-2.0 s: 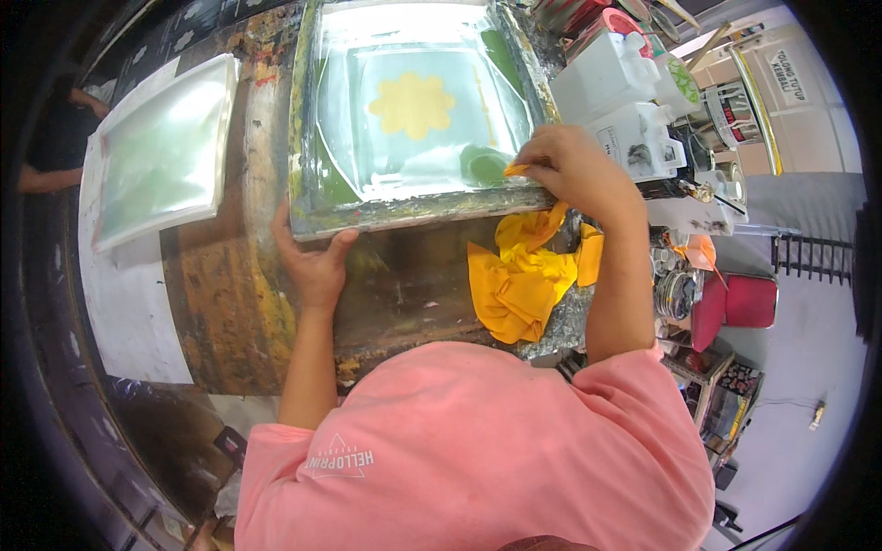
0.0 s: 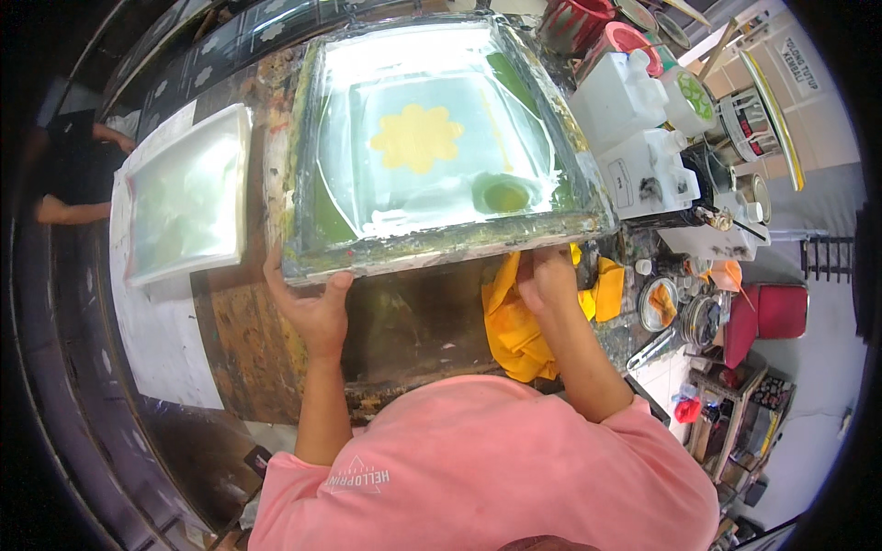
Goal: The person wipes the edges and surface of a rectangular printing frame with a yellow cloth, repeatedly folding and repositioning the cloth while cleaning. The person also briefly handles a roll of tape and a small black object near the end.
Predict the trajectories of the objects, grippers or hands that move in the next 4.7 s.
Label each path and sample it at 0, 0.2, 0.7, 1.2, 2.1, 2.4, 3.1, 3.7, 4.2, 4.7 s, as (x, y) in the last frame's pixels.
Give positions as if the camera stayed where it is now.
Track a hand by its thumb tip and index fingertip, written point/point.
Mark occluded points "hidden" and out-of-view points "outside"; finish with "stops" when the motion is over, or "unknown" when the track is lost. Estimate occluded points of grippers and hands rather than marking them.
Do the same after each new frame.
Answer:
crumpled bunch of yellow cloth: (521, 320) (521, 320) (521, 320) (521, 320) (521, 320) (547, 313) (586, 301) (585, 311) stops
roll of clear tape: (690, 99) (690, 99) (690, 99) (690, 99) (690, 99) (690, 99) (690, 99) (678, 85) (710, 46) (456, 315)
left hand: (348, 269)/(285, 239) (347, 269)/(285, 238) (351, 264)/(285, 234) (351, 264)/(285, 235) (335, 246)/(277, 224) (323, 235)/(278, 216) (347, 238)/(302, 221) (366, 242)/(315, 217) (364, 247)/(311, 223) (360, 249)/(307, 227)
right hand: (528, 227)/(526, 206) (518, 238)/(518, 216) (530, 224)/(533, 204) (523, 228)/(530, 207) (480, 295)/(467, 287) (509, 329)/(517, 295) (572, 326)/(591, 300) (683, 116)/(682, 93) (713, 83)/(719, 63) (487, 343)/(473, 330)

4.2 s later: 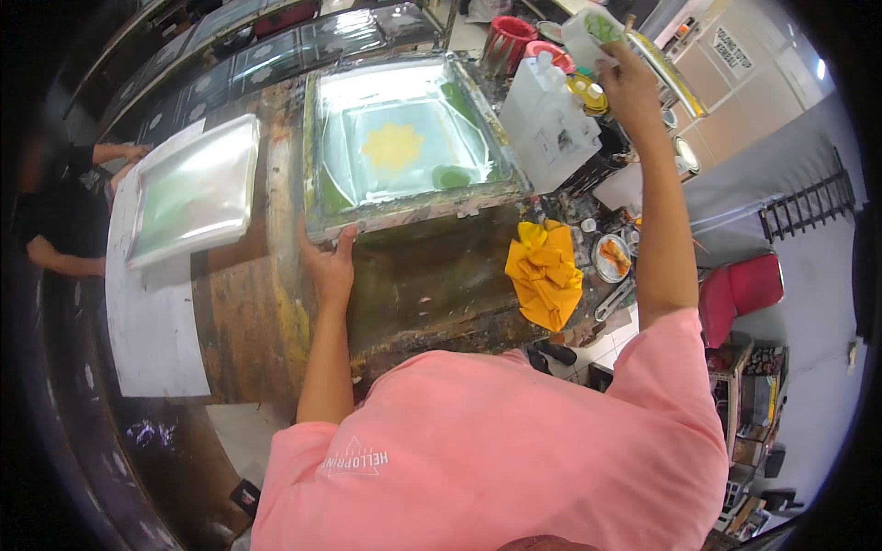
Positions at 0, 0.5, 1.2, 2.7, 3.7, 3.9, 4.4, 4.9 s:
roll of clear tape: (594, 37) (429, 265) (418, 252) stops
left hand: (351, 225)/(307, 213) (349, 225)/(305, 213) (304, 244)/(297, 235) (320, 335)/(284, 315) (378, 330)/(357, 345) (311, 326)/(306, 347) (253, 327)/(245, 346) (253, 330)/(245, 352)
right hand: (601, 62)/(605, 48) (458, 292)/(446, 281) (458, 309)/(448, 284) (466, 301)/(462, 294) (466, 295)/(461, 288) (448, 309)/(445, 300) (323, 374)/(318, 367) (326, 376)/(321, 368)

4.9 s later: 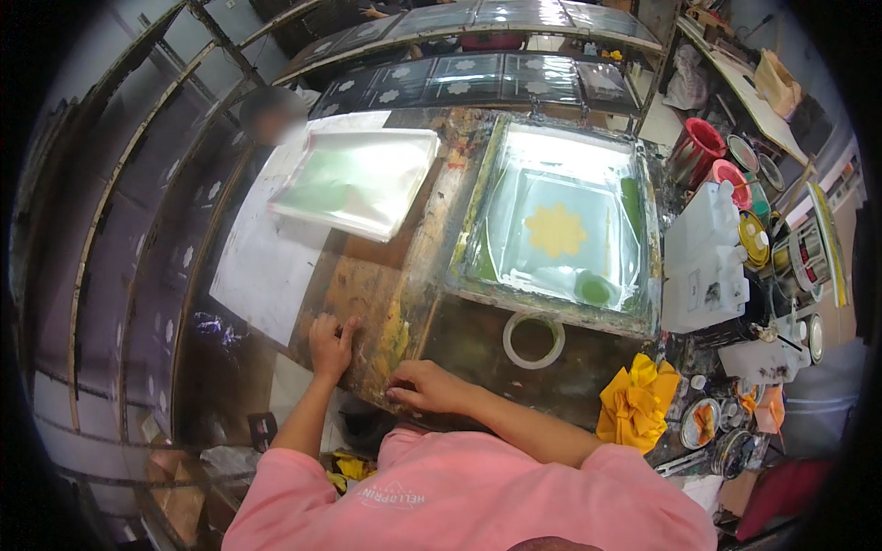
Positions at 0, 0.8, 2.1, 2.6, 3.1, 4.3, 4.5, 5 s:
left hand: (355, 320)/(338, 332) (360, 313)/(351, 323) (527, 452)/(521, 425) (526, 432)/(515, 400) (527, 423)/(511, 392) (535, 472)/(551, 456) (566, 516)/(616, 505) (583, 527)/(626, 512)
right hand: (395, 394)/(395, 385) (402, 386)/(402, 379) (540, 421)/(549, 424) (544, 407)/(553, 408) outside outside outside outside

